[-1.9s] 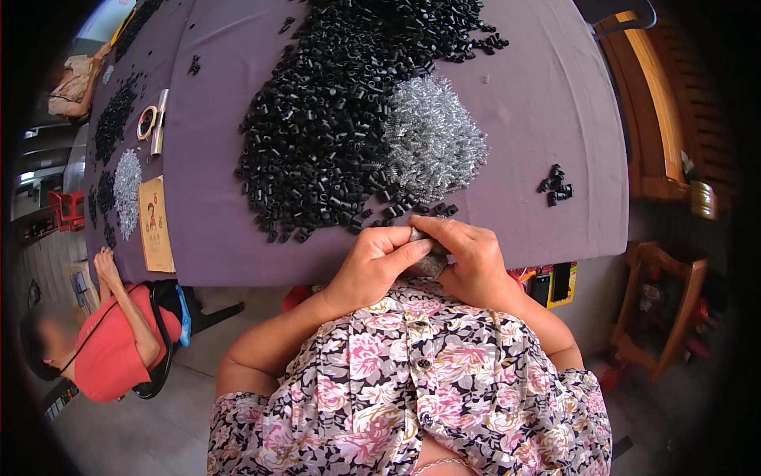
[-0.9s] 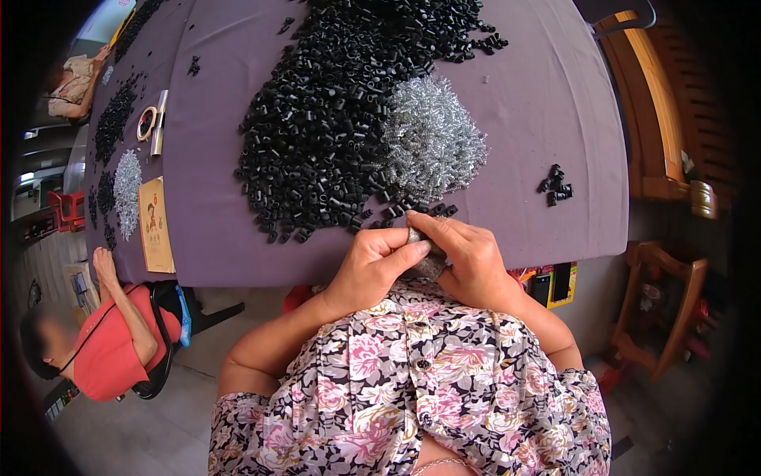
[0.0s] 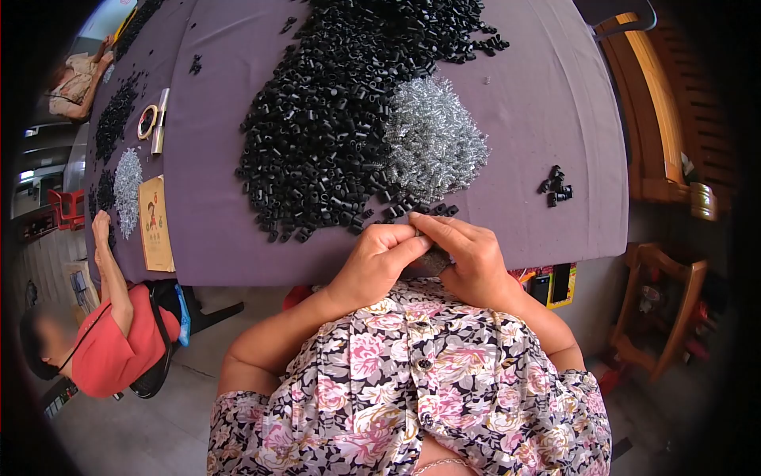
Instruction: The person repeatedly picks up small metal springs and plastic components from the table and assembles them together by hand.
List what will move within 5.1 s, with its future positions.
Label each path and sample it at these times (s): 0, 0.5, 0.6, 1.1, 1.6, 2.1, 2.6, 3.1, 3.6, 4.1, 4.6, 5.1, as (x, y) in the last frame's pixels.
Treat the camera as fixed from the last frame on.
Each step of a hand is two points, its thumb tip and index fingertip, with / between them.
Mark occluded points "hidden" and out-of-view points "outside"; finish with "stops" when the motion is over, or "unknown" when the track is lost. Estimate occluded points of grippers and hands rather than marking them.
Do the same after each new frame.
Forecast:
small black plastic clip: hidden hidden hidden (409, 221) (416, 230) (417, 236) (421, 239) (423, 249) (422, 248) (424, 238) (427, 225) (439, 219)
left hand: (421, 239)/(435, 248) (425, 241)/(440, 248) (423, 238)/(439, 246) (408, 228)/(416, 237) (409, 239)/(413, 237) (410, 245)/(412, 241) (414, 250)/(412, 240) (421, 259)/(414, 260) (425, 261)/(426, 253) (425, 248)/(423, 239) (423, 234)/(431, 226) (423, 218)/(434, 215)
right hand: (432, 253)/(416, 214) (431, 256)/(411, 213) (433, 260)/(409, 215) (429, 231)/(413, 214) (435, 241)/(424, 223) (442, 242)/(425, 228) (447, 243)/(422, 220) (453, 254)/(426, 227) (456, 260)/(426, 239) (450, 245)/(430, 222) (448, 234)/(428, 210) (439, 240)/(431, 182)

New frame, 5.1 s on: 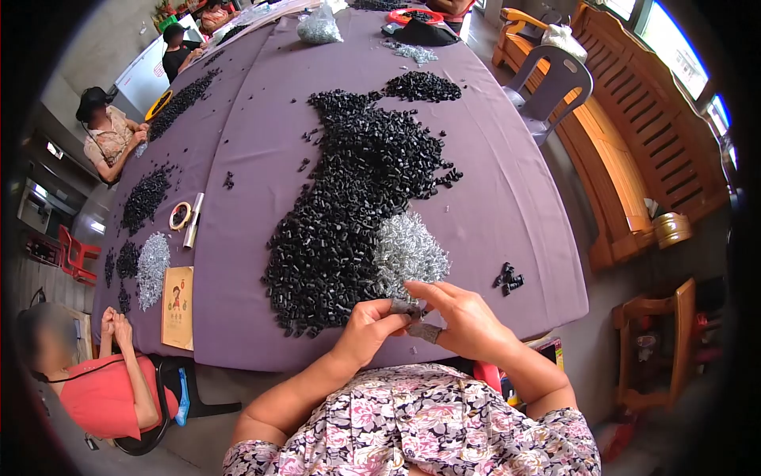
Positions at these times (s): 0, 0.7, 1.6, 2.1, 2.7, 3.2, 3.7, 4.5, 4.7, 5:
left hand: (407, 317)/(415, 314) (406, 316)/(420, 321) (408, 331)/(421, 338) (410, 336)/(415, 348) (412, 349)/(416, 360) (412, 356)/(418, 366) (387, 337)/(387, 326) (366, 311)/(369, 305) (369, 311)/(369, 305) (375, 313)/(375, 307)
right hand: (417, 329)/(408, 288) (415, 332)/(402, 301) (411, 345)/(401, 314) (417, 346)/(402, 317) (414, 360)/(403, 332) (411, 364)/(401, 337) (503, 303)/(488, 273) (441, 320)/(426, 300) stops

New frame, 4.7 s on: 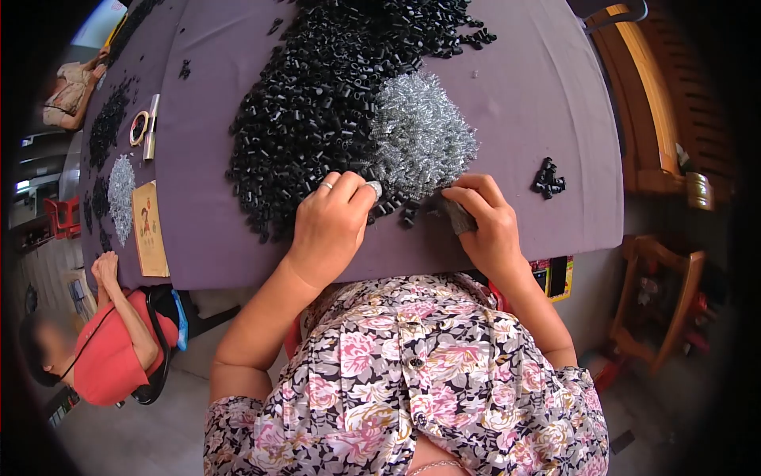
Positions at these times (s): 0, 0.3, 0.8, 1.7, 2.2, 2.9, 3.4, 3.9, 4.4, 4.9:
small metal spring: hidden hidden hidden hidden hidden hidden hidden hidden (440, 226) (417, 230)
left hand: (366, 204)/(366, 197) (374, 207)/(374, 199) (368, 209)/(370, 201) (360, 211)/(358, 204) (377, 226)/(376, 217) (379, 228)/(376, 221) (355, 212)/(351, 205) (370, 227)/(369, 218) (383, 228)/(380, 217) (406, 240)/(414, 219)
right hand: (465, 222)/(449, 192) (465, 224)/(447, 192) (474, 231)/(458, 201) (481, 213)/(467, 183) (467, 225)/(452, 201) (477, 219)/(461, 194) (458, 214)/(446, 196) (463, 223)/(461, 206) (449, 234)/(446, 221) (429, 240)/(429, 226)

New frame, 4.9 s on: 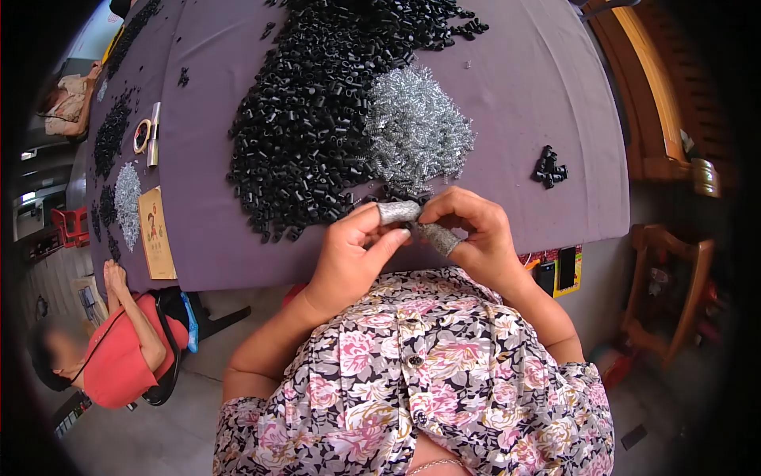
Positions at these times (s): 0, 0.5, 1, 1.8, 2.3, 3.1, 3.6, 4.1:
black plastic clip half: (409, 226) (405, 222) (410, 250) (383, 253) (355, 250) (367, 250) (367, 248) (404, 238)
black plastic clip half: hidden hidden hidden hidden hidden hidden (368, 223) (412, 228)
left hand: (404, 234)/(412, 212) (396, 225)/(401, 212) (408, 253)/(412, 243) (374, 255)/(380, 244) (347, 255)/(352, 240) (358, 254)/(364, 240) (359, 253)/(364, 239) (397, 241)/(404, 228)
right hand: (427, 234)/(426, 219) (422, 240)/(420, 227) (429, 254)/(418, 237) (420, 228)/(400, 211) (375, 228)/(360, 215) (352, 207)/(353, 199) (379, 233)/(386, 222) (424, 228)/(413, 219)

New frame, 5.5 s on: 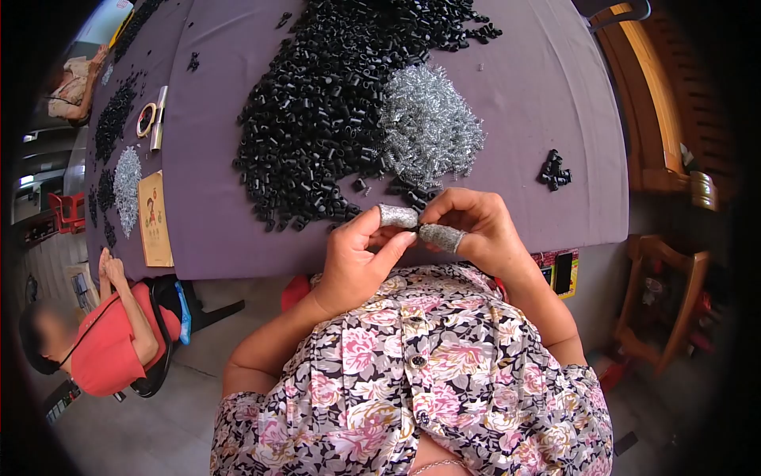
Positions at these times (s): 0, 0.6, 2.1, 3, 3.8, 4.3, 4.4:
black plastic clip half: (415, 230) (422, 229) hidden hidden (545, 179) stops
black plastic clip half: (419, 226) (426, 225) hidden hidden (547, 178) stops
left hand: (409, 235)/(410, 223) (419, 237)/(420, 224) (421, 226)/(435, 226) (432, 260)/(439, 258) (398, 225)/(389, 218) (391, 228)/(384, 222) (392, 229)/(385, 222)
right hand: (425, 236)/(426, 224) (433, 234)/(429, 224) (422, 238)/(414, 193) (433, 263)/(430, 220) (465, 215)/(465, 199) (469, 207)/(458, 185) (488, 202)/(480, 179)

